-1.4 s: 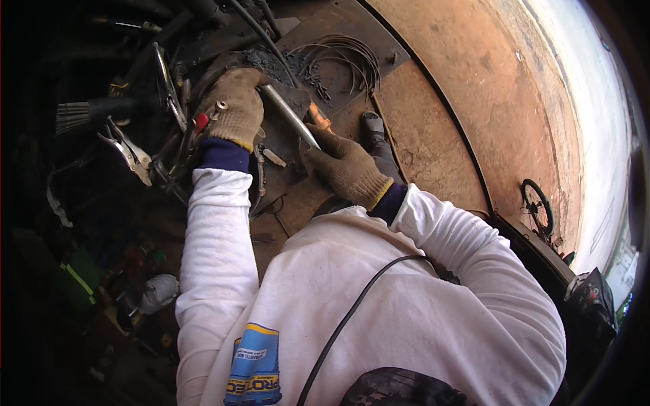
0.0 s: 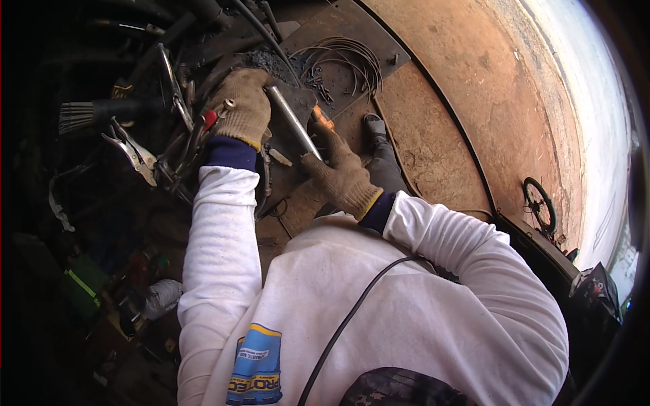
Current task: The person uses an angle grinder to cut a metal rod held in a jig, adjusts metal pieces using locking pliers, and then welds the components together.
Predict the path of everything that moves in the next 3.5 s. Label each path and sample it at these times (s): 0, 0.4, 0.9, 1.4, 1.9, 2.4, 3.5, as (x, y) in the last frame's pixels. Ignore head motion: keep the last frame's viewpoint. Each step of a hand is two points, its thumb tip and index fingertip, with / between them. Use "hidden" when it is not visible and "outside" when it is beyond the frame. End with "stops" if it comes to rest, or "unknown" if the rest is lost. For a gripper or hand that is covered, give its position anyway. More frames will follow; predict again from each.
silver metal tube: (296, 123) (295, 125) (294, 126) (294, 128) (326, 120) (338, 64) hidden
thin curved metal rod: hidden hidden hidden hidden (278, 85) hidden (338, 30)
left hand: (256, 87)/(262, 78) (258, 88)/(261, 79) (259, 85)/(260, 77) (257, 85)/(263, 78) (258, 84)/(263, 74) (268, 104)/(284, 82) (335, 98)/(341, 77)
right hand: (305, 160)/(320, 127) (300, 162)/(317, 130) (298, 165)/(318, 132) (291, 165)/(315, 134) (348, 157)/(342, 144) (364, 77)/(357, 70) (326, 31)/(304, 54)

